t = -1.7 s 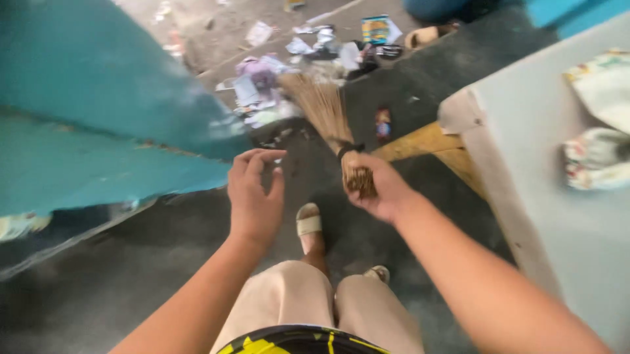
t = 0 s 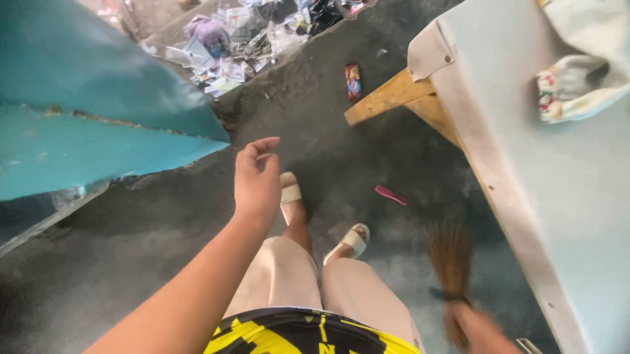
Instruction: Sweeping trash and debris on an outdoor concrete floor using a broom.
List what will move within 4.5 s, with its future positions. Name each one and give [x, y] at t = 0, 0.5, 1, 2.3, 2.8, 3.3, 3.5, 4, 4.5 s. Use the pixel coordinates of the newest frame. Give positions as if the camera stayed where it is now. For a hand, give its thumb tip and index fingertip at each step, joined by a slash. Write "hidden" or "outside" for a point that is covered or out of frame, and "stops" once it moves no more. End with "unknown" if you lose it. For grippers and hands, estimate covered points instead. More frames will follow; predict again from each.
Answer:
stick broom with black band: [452, 275] [321, 139] [450, 305] [318, 301] [312, 115] [317, 304] [306, 195] [278, 316] [252, 196]
pink comb: [391, 195] [326, 101] [262, 7] stops
left hand: [271, 159]/[274, 144] [274, 170]/[277, 156] [271, 167]/[274, 154] [332, 273]/[345, 269] [320, 283]/[326, 270] [321, 282]/[333, 271] [312, 289]/[319, 283] [298, 312]/[319, 287] [223, 353]/[246, 329]
right hand: [437, 291]/[440, 303] [352, 209]/[349, 186] [439, 308]/[439, 316] [345, 277]/[357, 283] [325, 150]/[331, 151] [331, 274]/[340, 276] [318, 170]/[323, 177] [295, 314]/[303, 319] [267, 181]/[268, 185]

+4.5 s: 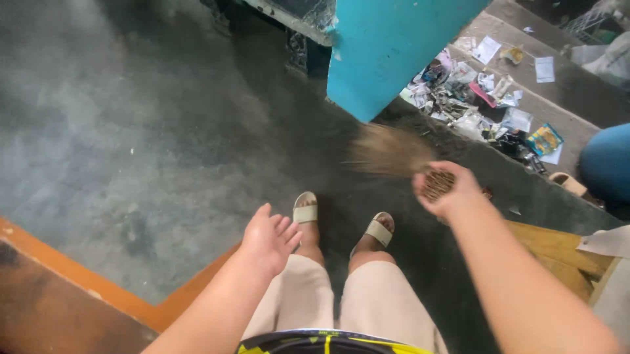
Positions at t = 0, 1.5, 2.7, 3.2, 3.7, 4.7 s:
stick broom with black band: [404, 161] [343, 193] [593, 137] outside outside outside
left hand: [265, 207]/[279, 218] [279, 181]/[277, 188] [504, 129]/[477, 144] [544, 105]/[516, 122] [608, 42]/[600, 48] outside
right hand: [428, 166]/[423, 169] [356, 217]/[349, 228] outside/[619, 150] outside outside outside

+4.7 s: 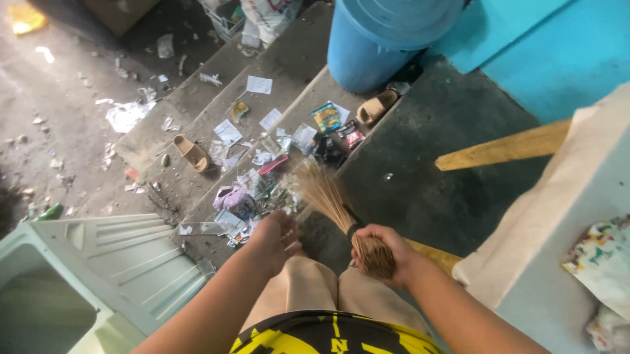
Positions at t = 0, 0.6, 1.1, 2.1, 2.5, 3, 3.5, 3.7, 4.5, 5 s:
stick broom with black band: [343, 216] [341, 215] [441, 227] [439, 162] [405, 186] [372, 152] [378, 154] [352, 162] [309, 150] [342, 204]
left hand: [285, 214]/[293, 217] [288, 200]/[296, 203] [306, 164]/[316, 166] [412, 98]/[416, 105] [379, 81]/[381, 88] [347, 67]/[353, 78] [351, 86]/[355, 95] [364, 101]/[366, 109] [337, 111]/[341, 122] [326, 112]/[331, 124]
right hand: [362, 231]/[357, 245] [367, 239]/[359, 252] [437, 231]/[430, 240] [436, 183]/[442, 190] [366, 216]/[395, 218] [347, 171]/[346, 176] [359, 165]/[357, 170] [317, 188]/[336, 192] [284, 165]/[284, 169] [314, 208]/[309, 216]

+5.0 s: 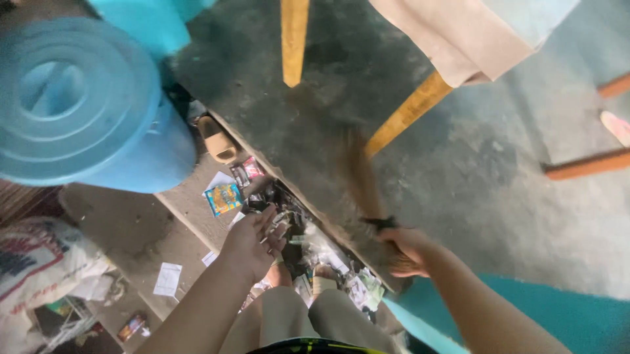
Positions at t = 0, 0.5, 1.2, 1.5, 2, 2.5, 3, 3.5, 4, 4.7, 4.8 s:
stick broom with black band: [370, 202] [357, 180] [275, 143] [263, 119] [201, 50] [147, 25] [114, 145] [87, 172] [96, 177] [91, 185] [84, 187]
blue lidded plastic bin: [79, 106] [79, 106] [79, 106] [79, 106] [79, 106] [62, 105] [64, 115] [4, 188] outside [3, 232] outside
left hand: [257, 215]/[273, 209] [239, 264]/[253, 246] [140, 289]/[150, 272] [115, 260]/[126, 248] [87, 181]/[106, 177] [23, 162]/[56, 170] outside/[31, 184] outside outside outside outside
right hand: [377, 238]/[380, 243] [383, 213]/[384, 213] [325, 162]/[327, 142] [286, 136]/[304, 135] [225, 54]/[243, 68] [163, 31]/[172, 47] [118, 154]/[125, 166] [94, 183]/[98, 190] [103, 202]/[114, 206] [98, 207]/[108, 211] [90, 211]/[102, 214]

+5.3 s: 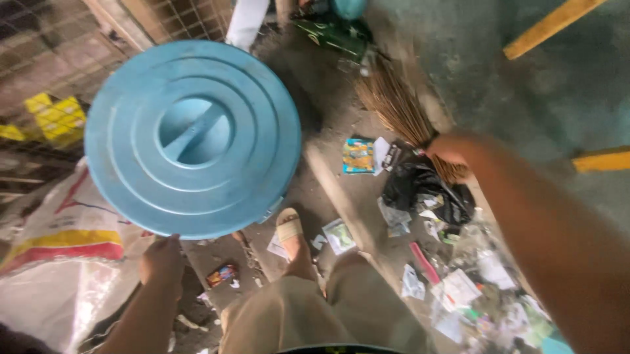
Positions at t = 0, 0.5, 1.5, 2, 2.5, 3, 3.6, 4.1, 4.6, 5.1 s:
stick broom with black band: [413, 123] [476, 231] [410, 135] [363, 156] [457, 275] [400, 246] [435, 351] [413, 204] [408, 118] [396, 109]
tan slide sandal: [374, 96] [414, 164] [479, 266] stops
left hand: [176, 236]/[174, 244] [227, 247]/[222, 237] [200, 130]/[208, 131] [215, 157]/[213, 142] [236, 181]/[240, 169] [321, 206]/[323, 207] [420, 338]/outside [410, 217]/[403, 234] [405, 128]/[399, 127] [384, 111]/[374, 129]
right hand: [426, 149]/[437, 141] [493, 275]/[500, 273] [435, 160]/[420, 153] [367, 180]/[347, 182] [476, 333]/[457, 308] [396, 280]/[372, 266] outside [406, 234]/[383, 225] [407, 139]/[383, 134] [383, 113]/[368, 106]

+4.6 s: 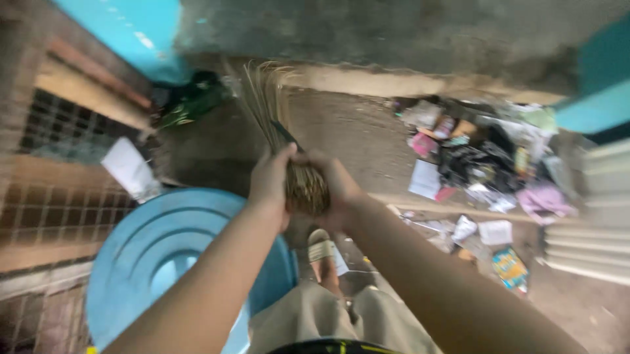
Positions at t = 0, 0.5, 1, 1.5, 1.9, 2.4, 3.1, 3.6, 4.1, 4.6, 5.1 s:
stick broom with black band: [283, 138] [272, 135] [292, 145] [420, 184] [328, 226] [493, 230] [537, 247] [559, 294] [507, 292] [455, 237] [541, 323]
tan slide sandal: [455, 129] [455, 129] [455, 129] [455, 129] [455, 129] [455, 129] [527, 173] [615, 340] [606, 353] stops
pink comb: [446, 194] [446, 194] [446, 194] [446, 194] [446, 194] [446, 194] [492, 231] [549, 278] [558, 291] [558, 291] hidden
black plastic bag: [478, 165] [478, 165] [478, 165] [478, 165] [478, 165] [478, 165] [534, 200] [560, 353] outside stops
left hand: [290, 146]/[288, 144] [267, 146]/[278, 160] [298, 153]/[302, 154] [423, 204]/[425, 199] [349, 236]/[340, 222] [507, 248]/[488, 232] [535, 271]/[524, 267] [540, 315]/[539, 300] [499, 321]/[489, 307] [471, 262]/[461, 255] [523, 323]/[517, 329]
right hand: [298, 154]/[281, 167] [267, 151]/[255, 154] [305, 161]/[294, 170] [427, 217]/[404, 216] [365, 253]/[349, 262] [515, 267]/[485, 268] [551, 289]/[525, 274] [543, 339]/[526, 319] [506, 341]/[483, 327] [471, 279]/[444, 280] [522, 340]/[506, 329]

